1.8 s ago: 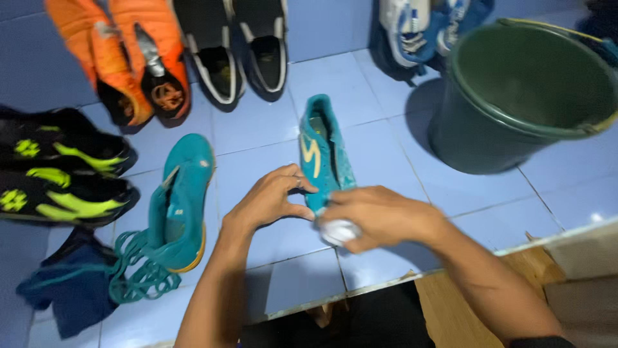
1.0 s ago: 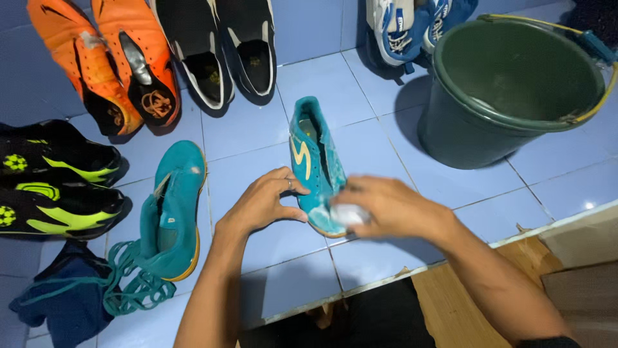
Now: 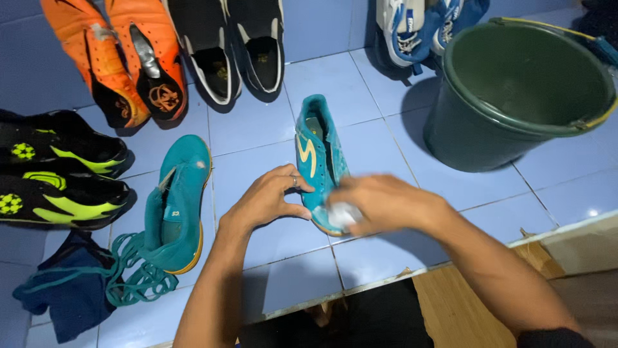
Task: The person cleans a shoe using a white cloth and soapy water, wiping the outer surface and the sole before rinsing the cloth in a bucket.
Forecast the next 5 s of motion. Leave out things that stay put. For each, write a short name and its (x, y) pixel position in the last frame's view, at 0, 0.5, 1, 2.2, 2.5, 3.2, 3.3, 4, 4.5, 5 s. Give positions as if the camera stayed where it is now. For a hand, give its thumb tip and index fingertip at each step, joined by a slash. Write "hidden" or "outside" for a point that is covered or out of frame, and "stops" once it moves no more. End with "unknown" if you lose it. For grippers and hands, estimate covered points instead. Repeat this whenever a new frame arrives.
teal futsal shoe: (323, 164) (321, 163) (328, 167) (306, 182) (311, 182) (315, 180) stops
small white scrubber: (344, 215) (346, 226) (354, 235) (349, 181) (356, 178) (355, 182) (359, 162) (347, 189) (367, 175) (378, 156)
left hand: (308, 221)/(309, 193) (309, 221)/(309, 196) (311, 222)/(324, 145) (311, 200)/(306, 178) (298, 194)/(284, 169) (301, 193)/(288, 170) stops
right hand: (351, 232)/(329, 209) (355, 243)/(331, 226) (362, 249)/(339, 230) (350, 194)/(345, 169) (357, 196)/(351, 167) (352, 195)/(349, 169) (360, 175)/(361, 150) (344, 204)/(339, 176) (362, 188)/(363, 166) (376, 170)/(375, 143)

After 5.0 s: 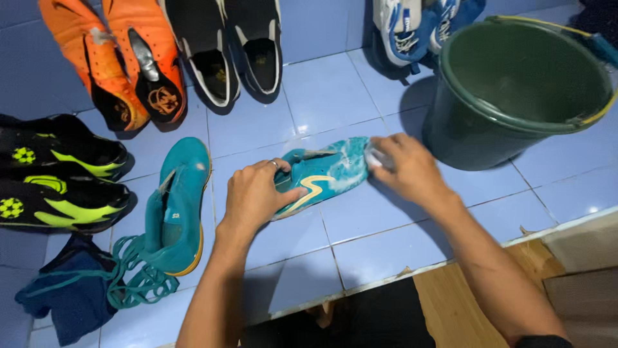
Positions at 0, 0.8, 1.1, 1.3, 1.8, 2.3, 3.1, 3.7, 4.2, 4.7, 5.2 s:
small white scrubber: (377, 158) (367, 158) (364, 159) (351, 176) (351, 170) (359, 159) (350, 183) (368, 174) (365, 188) (359, 194) (348, 179)
right hand: (374, 171)/(373, 145) (364, 168)/(361, 143) (361, 172)/(358, 144) (351, 190)/(342, 161) (351, 179)/(345, 159) (360, 172)/(355, 147) (350, 193)/(342, 168) (365, 187)/(359, 162) (362, 200)/(356, 174) (358, 205)/(350, 180) (351, 196)/(345, 173)

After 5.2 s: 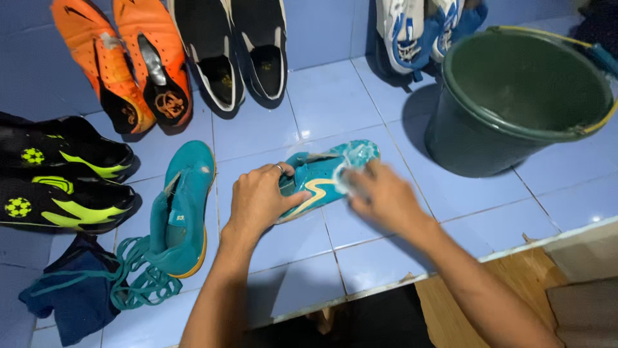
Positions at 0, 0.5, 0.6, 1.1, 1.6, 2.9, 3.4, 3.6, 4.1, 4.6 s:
small white scrubber: (350, 183) (344, 181) (337, 197) (326, 193) (324, 183) (357, 192) (348, 204) (352, 192) (361, 187) (351, 193)
left hand: (304, 196)/(290, 177) (304, 195)/(290, 176) (304, 196)/(289, 177) (303, 196)/(290, 176) (305, 196)/(291, 176) (303, 197)/(290, 177) (303, 195)/(289, 176) (305, 196)/(292, 176) (304, 195)/(290, 176) (295, 216)/(296, 174)
right hand: (353, 200)/(347, 177) (343, 194)/(338, 166) (334, 210)/(323, 181) (324, 205)/(313, 177) (322, 194)/(313, 167) (354, 204)/(345, 178) (347, 216)/(337, 189) (351, 206)/(345, 181) (358, 198)/(351, 172) (348, 207)/(339, 176)

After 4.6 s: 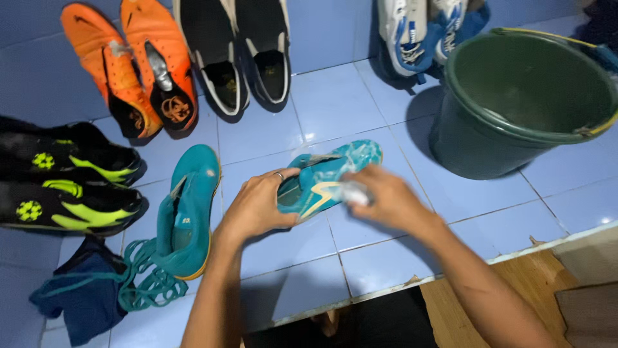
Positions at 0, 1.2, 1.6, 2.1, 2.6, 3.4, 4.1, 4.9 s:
teal futsal shoe: (323, 180) (329, 176) (329, 174) stops
small white scrubber: (354, 194) (343, 173) (346, 190) (347, 205) (350, 208) (356, 203) (347, 201) (340, 192)
left hand: (298, 217)/(299, 175) (315, 223)/(323, 196) stops
right hand: (352, 208)/(342, 177) (339, 187)/(334, 159) (341, 207)/(331, 178) (342, 220)/(335, 191) (344, 224)/(338, 196) (353, 219)/(347, 190) (342, 218)/(338, 187) (334, 209)/(327, 181)

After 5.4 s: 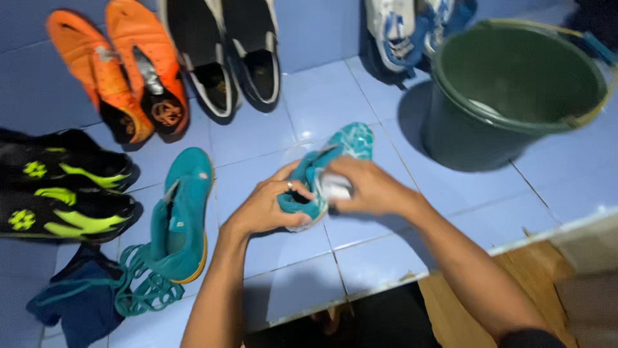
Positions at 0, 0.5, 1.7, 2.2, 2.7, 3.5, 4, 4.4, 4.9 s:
small white scrubber: (335, 186) (342, 201) (334, 208) (330, 217) (338, 216) (341, 200) (353, 182) (338, 208) (334, 215)
left hand: (307, 222)/(313, 196) (306, 223)/(312, 196) (306, 223)/(312, 194) (308, 225)/(313, 195) (306, 224)/(311, 195) (303, 204)/(291, 200) (304, 203)/(292, 199) (307, 206)/(294, 200) (311, 211)/(293, 200)
right hand: (332, 205)/(325, 177) (336, 218)/(334, 190) (332, 222)/(326, 193) (329, 236)/(317, 207) (338, 231)/(329, 207) (337, 214)/(333, 181) (348, 197)/(348, 166) (332, 222)/(326, 193) (329, 229)/(322, 201)

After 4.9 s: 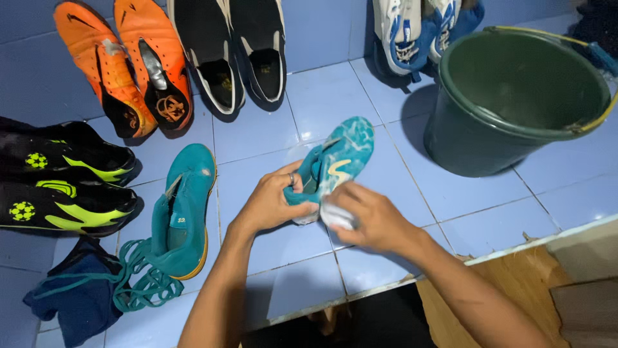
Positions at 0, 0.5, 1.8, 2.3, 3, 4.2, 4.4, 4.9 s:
small white scrubber: (337, 215) (344, 201) (341, 165) (354, 167) (351, 187) (357, 172) (354, 181) (353, 189)
left hand: (315, 210)/(297, 199) (316, 213)/(299, 199) (313, 215)/(316, 192) stops
right hand: (332, 229)/(326, 201) (340, 218)/(332, 188) (337, 182)/(328, 150) (348, 190)/(343, 159) (342, 204)/(337, 175) (353, 184)/(349, 158) (349, 197)/(342, 168) (348, 204)/(339, 176)

